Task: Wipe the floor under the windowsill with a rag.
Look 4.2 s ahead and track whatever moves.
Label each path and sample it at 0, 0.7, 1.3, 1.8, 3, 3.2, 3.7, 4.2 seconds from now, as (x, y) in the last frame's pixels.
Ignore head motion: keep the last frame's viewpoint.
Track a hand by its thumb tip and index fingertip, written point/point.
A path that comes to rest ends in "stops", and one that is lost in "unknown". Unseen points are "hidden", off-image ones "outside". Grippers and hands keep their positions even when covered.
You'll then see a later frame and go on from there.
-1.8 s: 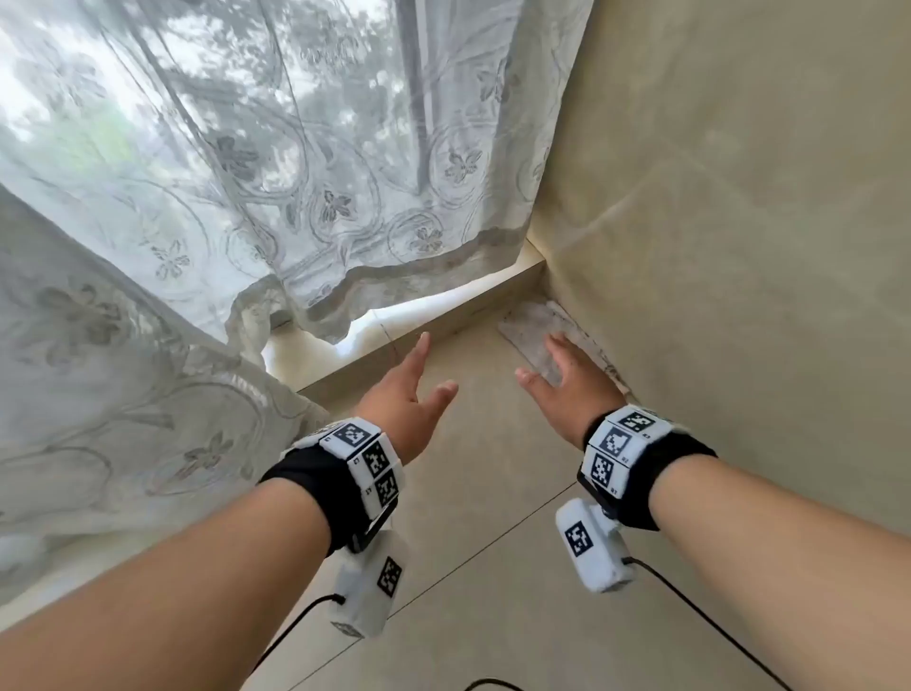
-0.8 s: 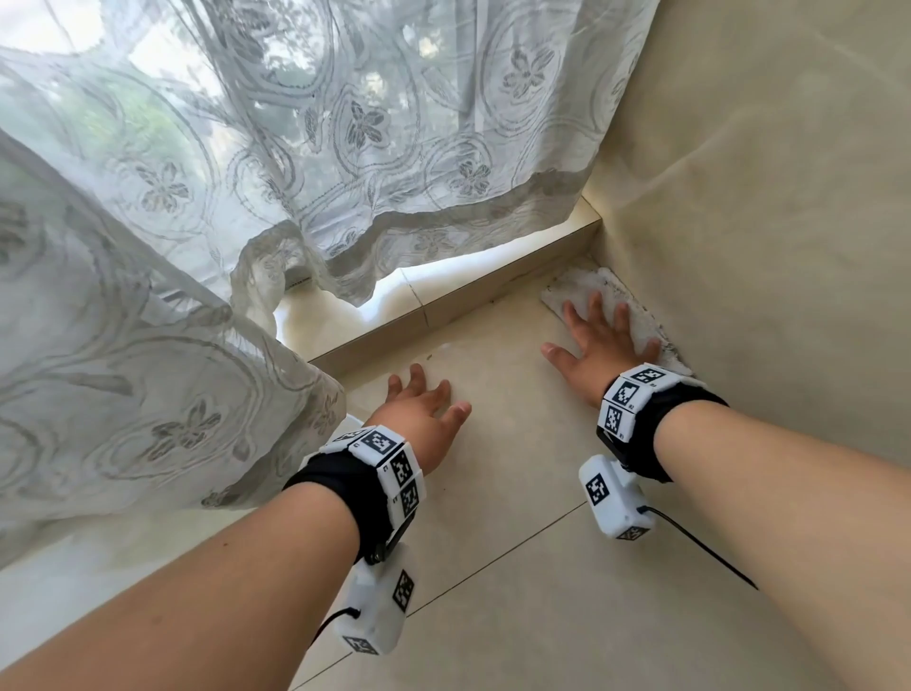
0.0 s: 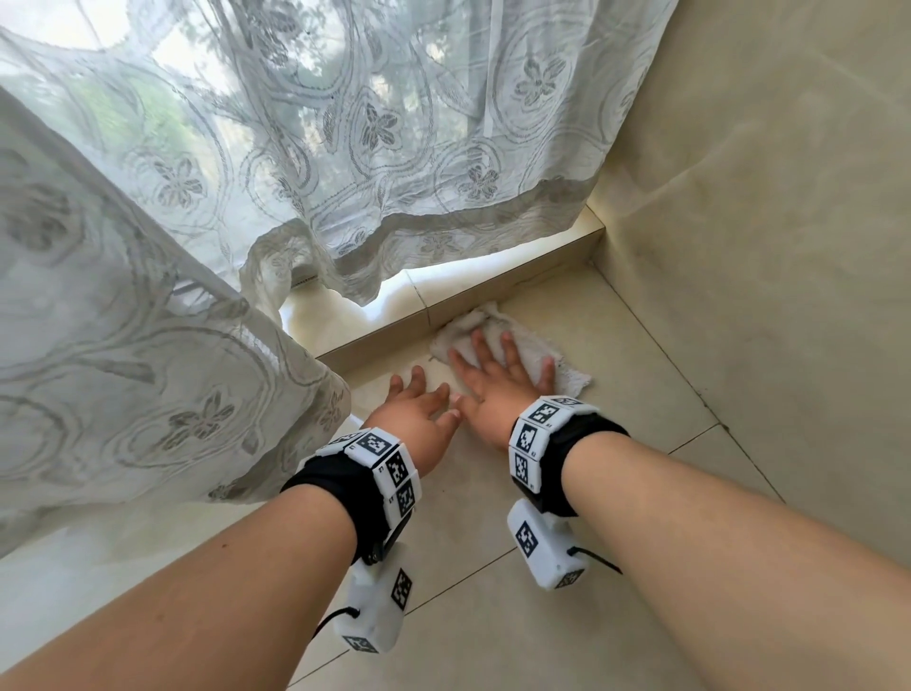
small white-grey rag: (505, 353) (533, 355) (601, 325) (633, 342) (519, 432) (513, 436) (575, 436) (605, 425)
left hand: (455, 403)/(444, 376) (431, 440)/(433, 390) (444, 467)/(442, 408) (463, 477)/(457, 413) (444, 462)/(416, 391) (447, 479)/(409, 396) (444, 503)/(398, 402) (436, 496)/(379, 403)
right hand: (457, 390)/(452, 343) (495, 378)/(489, 337) (548, 335)/(556, 300) (562, 355)/(584, 314) (453, 451)/(448, 396) (448, 458)/(440, 404) (505, 439)/(507, 387) (534, 422)/(543, 376)

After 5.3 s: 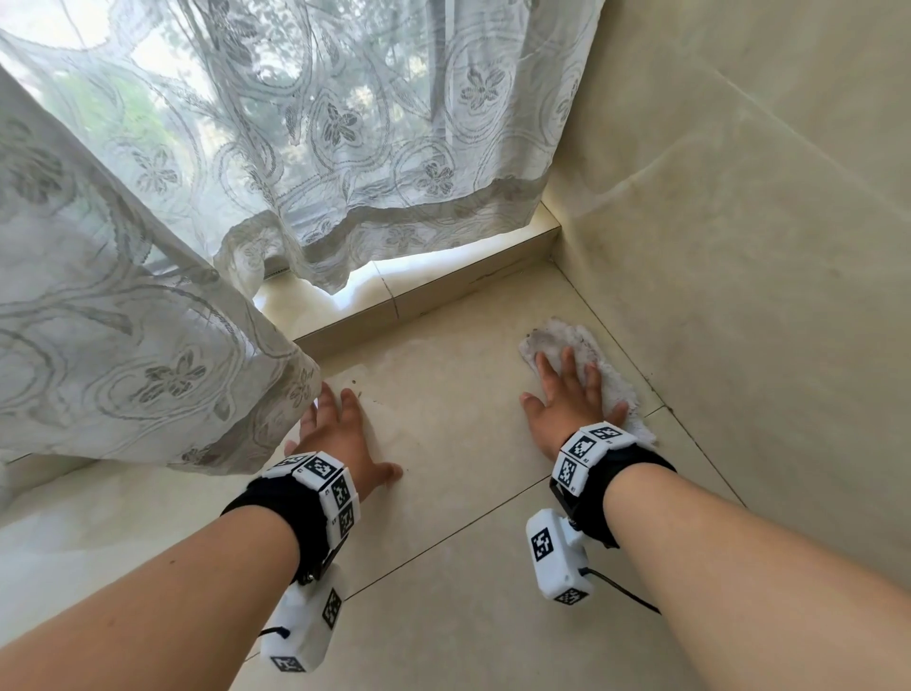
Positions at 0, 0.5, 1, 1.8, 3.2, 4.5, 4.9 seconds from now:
small white-grey rag: (581, 375) (487, 392) (487, 382) (602, 369) (542, 378) (526, 392) (616, 392)
right hand: (523, 391)/(540, 350) (455, 426)/(439, 379) (471, 417)/(455, 368) (562, 395)/(574, 348) (492, 419)/(509, 361) (488, 429)/(491, 374) (571, 421)/(590, 369)

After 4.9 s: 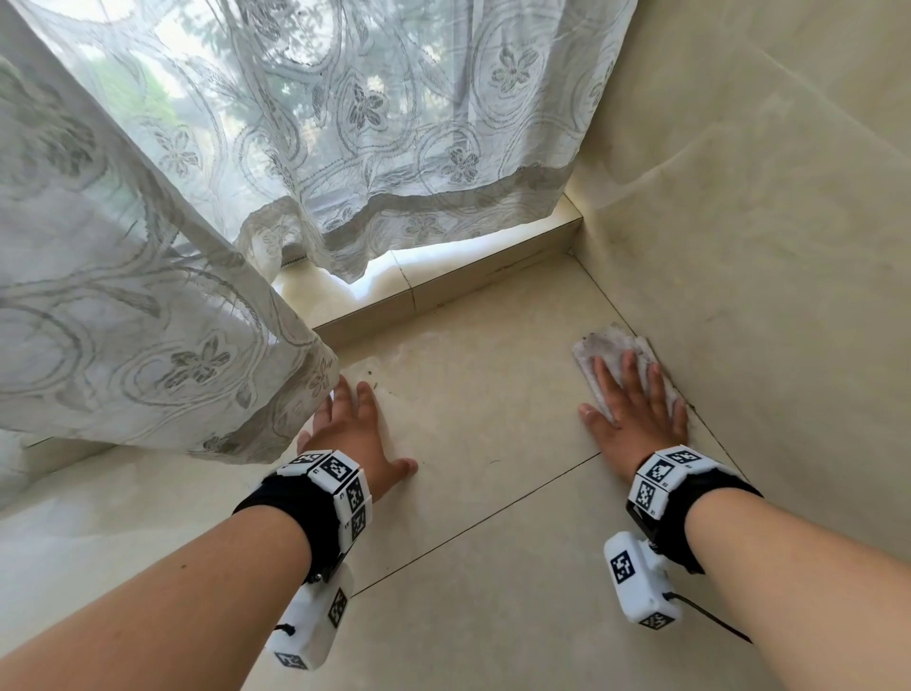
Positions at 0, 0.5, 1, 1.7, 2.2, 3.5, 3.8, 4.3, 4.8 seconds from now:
small white-grey rag: (626, 378) (635, 377) (553, 381) (426, 443) (461, 388) (356, 391) (378, 375) (378, 387) (386, 379)
left hand: (413, 454)/(358, 373) (416, 451)/(361, 370) (413, 447)/(359, 368) (354, 505)/(279, 434) (299, 520)/(214, 454) (214, 531)/(154, 464) (206, 522)/(148, 464) (210, 564)/(147, 492) (198, 606)/(114, 519)
right hand: (580, 406)/(600, 354) (576, 406)/(606, 358) (499, 418)/(524, 361) (397, 499)/(380, 440) (426, 433)/(434, 373) (295, 435)/(328, 373) (321, 419)/(355, 362) (354, 426)/(352, 374) (342, 430)/(361, 368)

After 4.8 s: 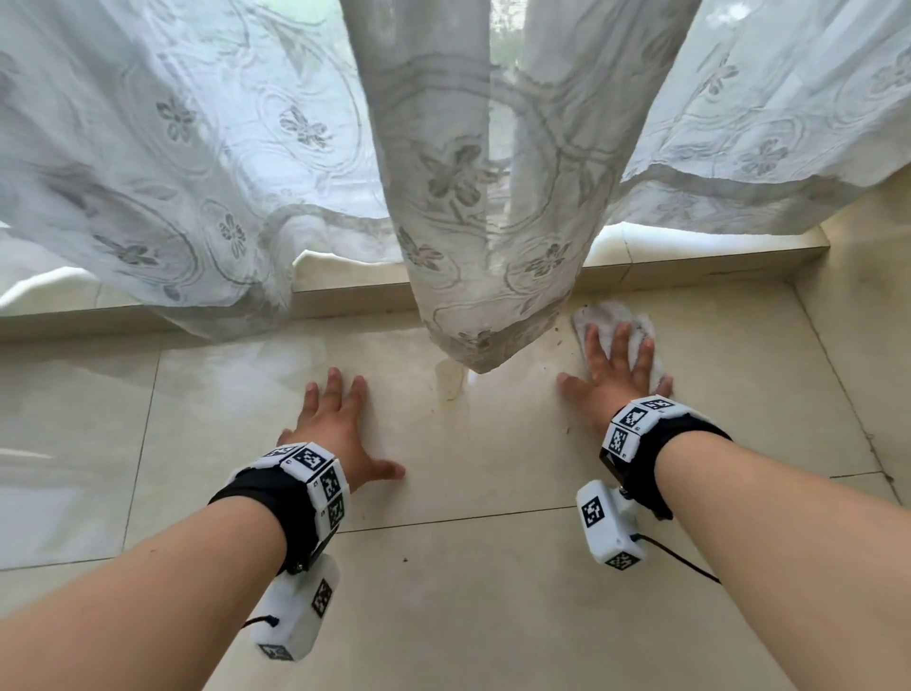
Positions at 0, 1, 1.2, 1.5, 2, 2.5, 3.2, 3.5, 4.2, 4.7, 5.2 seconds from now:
small white-grey rag: (618, 346) (565, 366) (530, 366) (506, 372) (542, 369) (640, 366) (690, 394) (637, 420) (546, 458) (550, 475) (673, 458)
left hand: (403, 467)/(354, 369) (437, 482)/(390, 373) (440, 484)/(393, 373) (442, 479)/(395, 370) (443, 477)/(397, 368) (452, 478)/(408, 368) (465, 489)/(423, 376) (462, 505)/(420, 390) (462, 512)/(422, 397) (450, 524)/(409, 408) (445, 511)/(406, 399)
right hand: (559, 376)/(590, 327) (490, 382)/(510, 341) (479, 392)/(496, 336) (462, 410)/(470, 350) (496, 391)/(505, 340) (590, 380)/(613, 339) (613, 407)/(661, 364) (561, 437)/(597, 388) (486, 496)/(506, 425) (500, 497)/(510, 438) (607, 476)/(642, 429)

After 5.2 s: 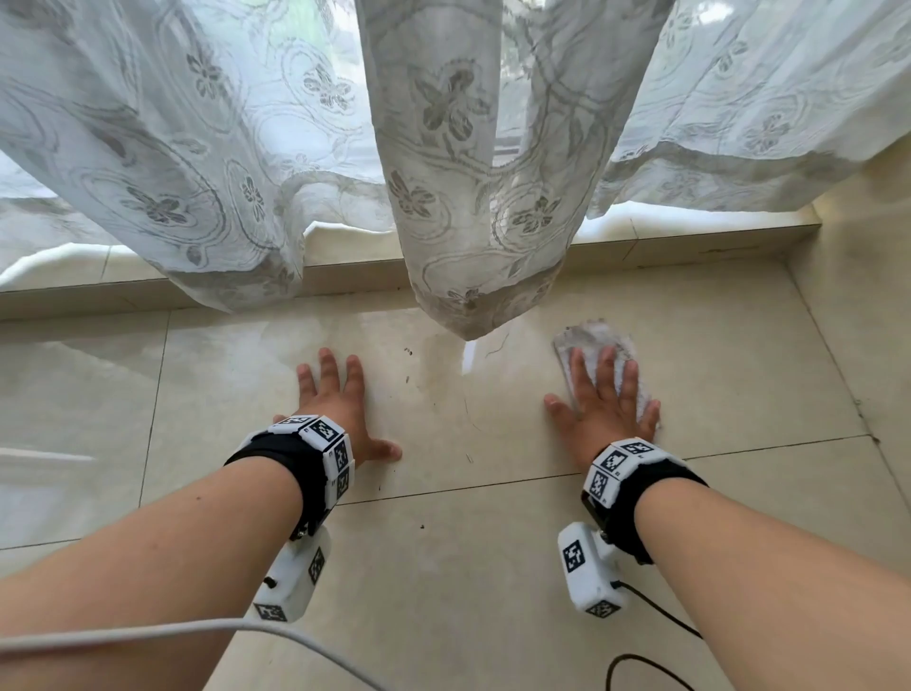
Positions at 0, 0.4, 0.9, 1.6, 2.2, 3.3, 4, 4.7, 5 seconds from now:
small white-grey rag: (602, 370) (621, 358) (597, 349) (622, 327) (598, 340) (479, 357) (595, 318) (652, 324) (634, 330)
left hand: (399, 452)/(348, 352) (396, 435)/(344, 337) (378, 432)/(321, 337) (388, 406)/(329, 313) (386, 401)/(326, 308) (383, 406)/(325, 314) (353, 413)/(290, 325) (342, 414)/(278, 326) (343, 413)/(280, 327)
right hand: (546, 396)/(574, 350) (562, 381)/(596, 336) (537, 368)/(574, 321) (555, 345)/(594, 297) (516, 355)/(572, 307) (418, 401)/(439, 333) (527, 334)/(569, 287) (576, 320)/(634, 297) (552, 327)/(614, 301)

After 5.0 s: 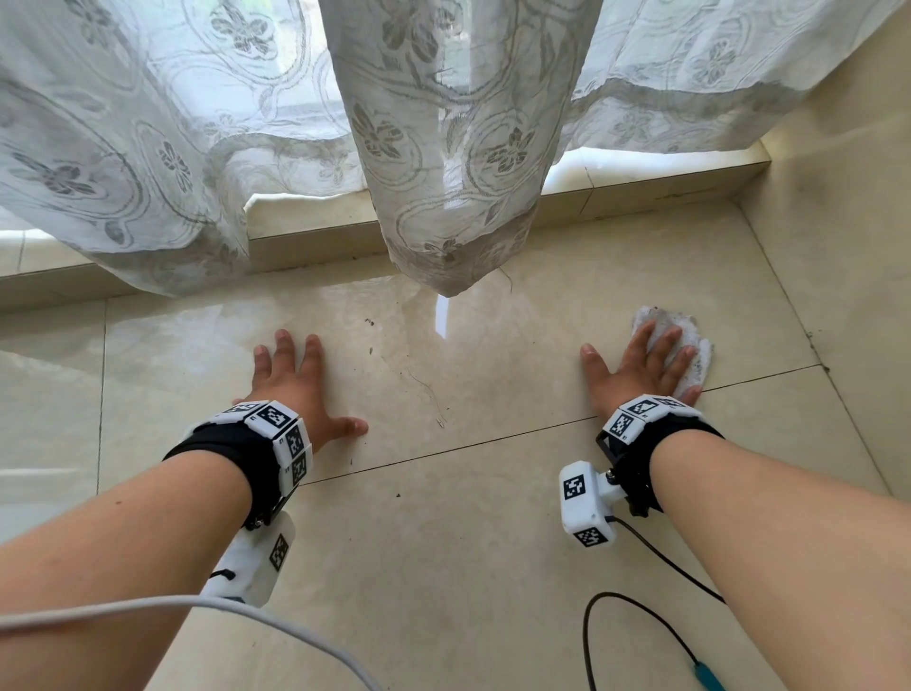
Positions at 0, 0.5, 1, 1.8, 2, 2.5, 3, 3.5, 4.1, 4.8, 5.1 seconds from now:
small white-grey rag: (669, 355) (595, 341) (510, 344) (445, 363) (478, 351) (582, 332) (609, 287) (581, 285) (481, 314) (439, 348) (478, 341)
left hand: (365, 422)/(307, 330) (374, 409)/(317, 317) (378, 411)/(327, 318) (385, 404)/(334, 311) (383, 409)/(334, 315) (382, 424)/(331, 329) (388, 428)/(335, 329) (399, 433)/(347, 333) (404, 435)/(350, 336) (385, 455)/(332, 351) (349, 466)/(289, 367)
right hand: (583, 347)/(649, 324) (508, 353)/(568, 308) (437, 378)/(478, 316) (398, 406)/(398, 344) (428, 384)/(439, 324) (520, 348)/(558, 300) (540, 303)/(586, 261) (499, 305)/(539, 262) (414, 359)/(432, 291) (388, 396)/(397, 328) (411, 364)/(438, 310)

